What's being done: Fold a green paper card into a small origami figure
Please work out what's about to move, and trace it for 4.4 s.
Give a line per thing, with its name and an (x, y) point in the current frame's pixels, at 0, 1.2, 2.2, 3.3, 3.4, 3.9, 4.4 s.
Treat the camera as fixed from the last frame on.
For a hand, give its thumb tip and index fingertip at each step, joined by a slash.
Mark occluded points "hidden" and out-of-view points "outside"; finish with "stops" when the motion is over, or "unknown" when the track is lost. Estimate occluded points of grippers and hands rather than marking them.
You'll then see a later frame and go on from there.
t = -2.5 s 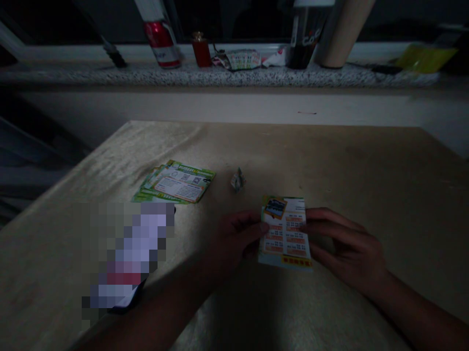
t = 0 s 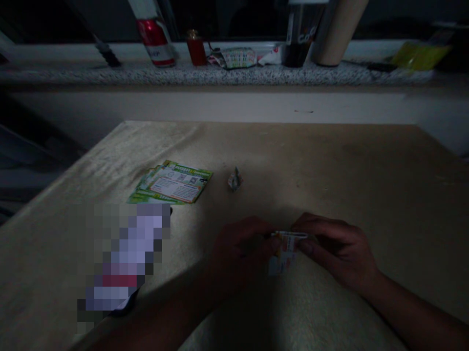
green and white printed paper card: (286, 249) (282, 248) (283, 248) (282, 252) (282, 253) (281, 255) (282, 262)
left hand: (282, 241)/(282, 243) (280, 243)/(281, 244) (278, 245)/(283, 244) (276, 245)/(283, 244) (275, 245)/(282, 243) (277, 243)/(282, 246) (284, 251)/(286, 246)

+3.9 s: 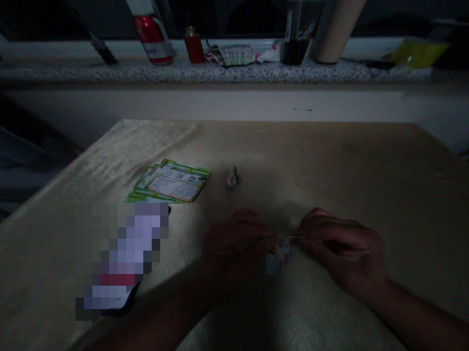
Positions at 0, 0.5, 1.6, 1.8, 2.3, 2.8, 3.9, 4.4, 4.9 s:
green and white printed paper card: (280, 253) (281, 260) (275, 256) (275, 256) (270, 246) (259, 245) (267, 253) stops
left hand: (276, 241)/(281, 244) (283, 249)/(284, 244) (273, 238)/(274, 241) (271, 234)/(270, 239) (269, 227)/(267, 230) (261, 227)/(260, 232) (266, 235)/(266, 239) stops
right hand: (298, 242)/(295, 243) (297, 250)/(290, 247) (291, 242)/(291, 251) (288, 240)/(294, 252) (282, 242)/(297, 262) (283, 234)/(288, 241) (273, 242)/(273, 239) (274, 253)/(273, 243) (277, 278)/(274, 238)

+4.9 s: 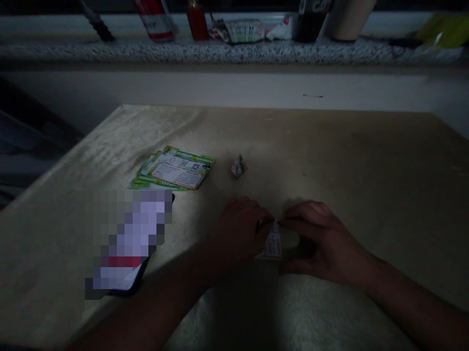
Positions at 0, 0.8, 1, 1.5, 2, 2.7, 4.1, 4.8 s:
green and white printed paper card: (272, 241) (290, 224) (291, 232) (288, 235) (286, 232) (290, 235) (302, 230) (297, 217)
left hand: (271, 225)/(272, 226) (279, 223)/(280, 216) (278, 227)/(278, 220) (280, 227)/(276, 231) (281, 229)/(281, 232) (281, 227)/(287, 231) (289, 239)/(276, 230) (290, 243)/(279, 222)
right hand: (282, 266)/(280, 227) (302, 223)/(299, 223) (296, 222)/(293, 219) (291, 226)/(290, 226) (293, 232)/(292, 234) (295, 222)/(296, 227) (305, 212)/(300, 204) (315, 215)/(305, 195)

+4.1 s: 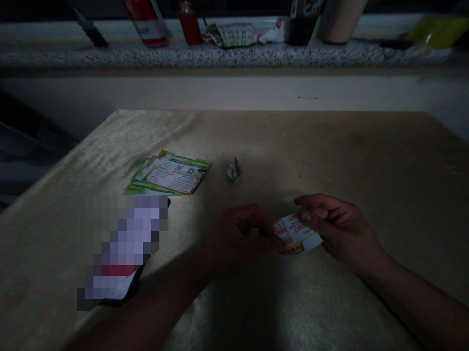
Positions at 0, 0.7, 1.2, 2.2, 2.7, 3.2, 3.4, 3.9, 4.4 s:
green and white printed paper card: (296, 234) (292, 221) (293, 219) (287, 228) (285, 229) (285, 231) (284, 230) (284, 225) (273, 213)
left hand: (283, 244)/(270, 235) (285, 247)/(274, 226) (279, 231)/(275, 217) (270, 251)/(281, 230) (269, 250)/(284, 236) (273, 247)/(285, 243) (279, 254)/(285, 248) (281, 233)/(287, 235) (269, 212)/(277, 211)
right hand: (299, 216)/(294, 207) (309, 219)/(299, 199) (299, 222)/(297, 195) (302, 217)/(294, 217) (299, 220)/(288, 221) (299, 224)/(281, 218) (300, 226)/(280, 209) (301, 234)/(285, 216) (286, 233)/(284, 223)

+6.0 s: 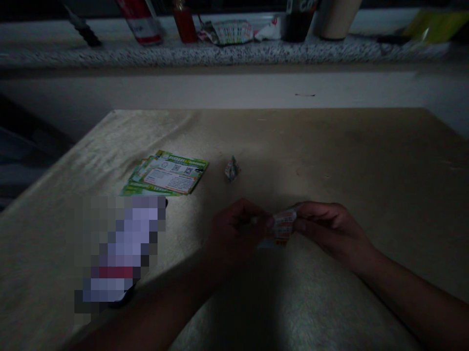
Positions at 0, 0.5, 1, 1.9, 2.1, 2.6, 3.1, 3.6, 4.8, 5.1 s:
green and white printed paper card: (278, 228) (290, 234) (276, 229) (287, 207) (289, 203) (287, 204) (288, 205) (290, 203) (283, 189) (282, 196)
left hand: (272, 222)/(264, 222) (273, 234)/(276, 228) (275, 221)/(268, 211) (277, 244)/(287, 237) (273, 237)/(281, 235) (272, 227)/(276, 231) (274, 227)/(270, 238) (277, 226)/(273, 242) (274, 204)/(273, 209) (274, 206)/(273, 210)
right hand: (292, 226)/(287, 223) (296, 218)/(290, 221) (300, 233)/(286, 228) (296, 232)/(289, 230) (297, 232)/(293, 230) (295, 232)/(291, 228) (293, 230)/(295, 227) (297, 228)/(303, 225) (289, 209)/(292, 208) (289, 210)/(298, 200)

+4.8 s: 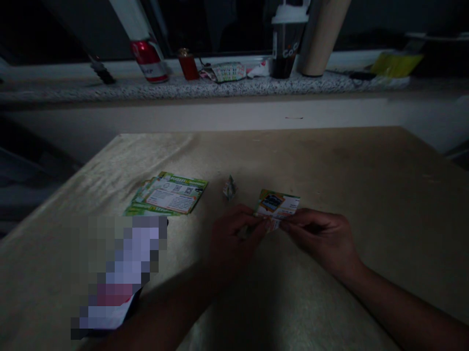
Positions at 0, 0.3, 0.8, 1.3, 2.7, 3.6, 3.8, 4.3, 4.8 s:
green and white printed paper card: (276, 208) (276, 215) (274, 223) (279, 217) (276, 219) stops
left hand: (269, 223)/(268, 227) (268, 224)/(268, 228) (269, 226)/(269, 231) (267, 228)/(269, 230) (266, 226)/(263, 235) (266, 226)/(262, 235) (266, 226)/(263, 235) (267, 227)/(262, 237) (266, 226)/(261, 239)

